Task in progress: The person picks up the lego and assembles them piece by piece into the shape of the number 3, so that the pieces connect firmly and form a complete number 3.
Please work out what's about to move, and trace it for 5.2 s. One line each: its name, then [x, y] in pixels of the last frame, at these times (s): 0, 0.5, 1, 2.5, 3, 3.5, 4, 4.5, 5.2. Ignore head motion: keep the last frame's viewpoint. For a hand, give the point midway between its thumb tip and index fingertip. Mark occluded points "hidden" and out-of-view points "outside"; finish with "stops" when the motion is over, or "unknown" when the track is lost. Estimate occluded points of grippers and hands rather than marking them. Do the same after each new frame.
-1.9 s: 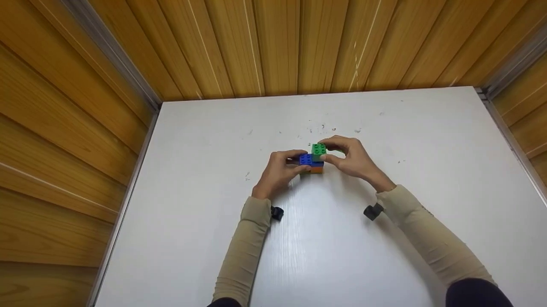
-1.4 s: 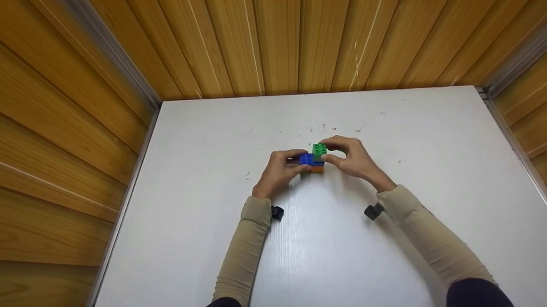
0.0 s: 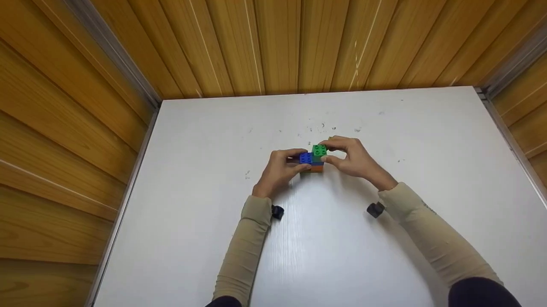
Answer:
right hand: [324, 155] [323, 155] [323, 155] [337, 145] [344, 142] [344, 144] stops

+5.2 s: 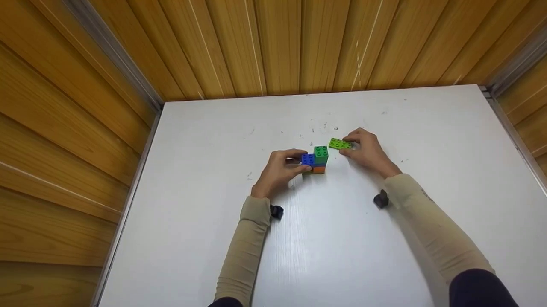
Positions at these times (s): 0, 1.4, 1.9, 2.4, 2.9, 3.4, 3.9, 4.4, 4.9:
lime green flat lego plate: [340, 144] [339, 135] [335, 132] [328, 134] [325, 136] [320, 140] [316, 144] [315, 148] [315, 150]
right hand: [346, 148] [345, 138] [341, 136] [335, 138] [331, 140] [326, 144] [322, 148] [321, 151] [321, 153]

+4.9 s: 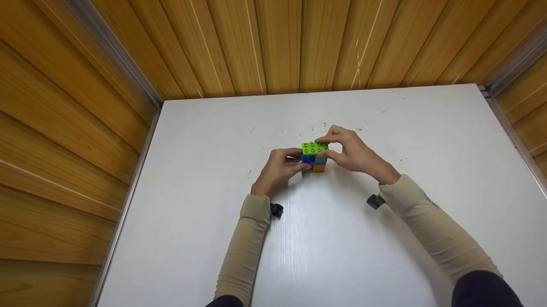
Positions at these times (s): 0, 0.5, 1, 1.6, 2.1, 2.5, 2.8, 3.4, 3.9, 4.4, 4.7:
right hand: [321, 152] [321, 152] [321, 153] [321, 153] [321, 153] [321, 152] [322, 152] [325, 152] [327, 158] stops

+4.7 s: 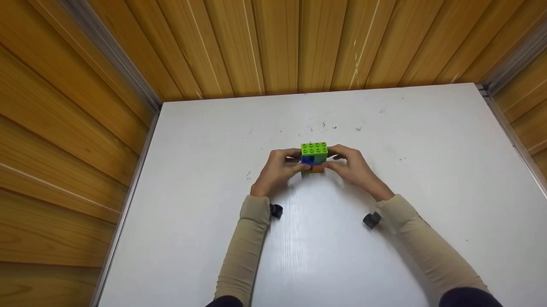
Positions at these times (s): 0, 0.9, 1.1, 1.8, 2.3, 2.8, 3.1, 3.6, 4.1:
green square lego brick: [320, 158] [322, 149] [323, 148] [321, 142] [320, 139] [321, 141] [319, 141] [319, 145] [320, 148]
lime green flat lego plate: [315, 148] [316, 139] [317, 137] [315, 131] [314, 130] [314, 133] [312, 134] [313, 138] [314, 141]
right hand: [326, 161] [328, 154] [329, 153] [329, 150] [330, 150] [329, 152] [328, 153] [327, 157] [329, 159]

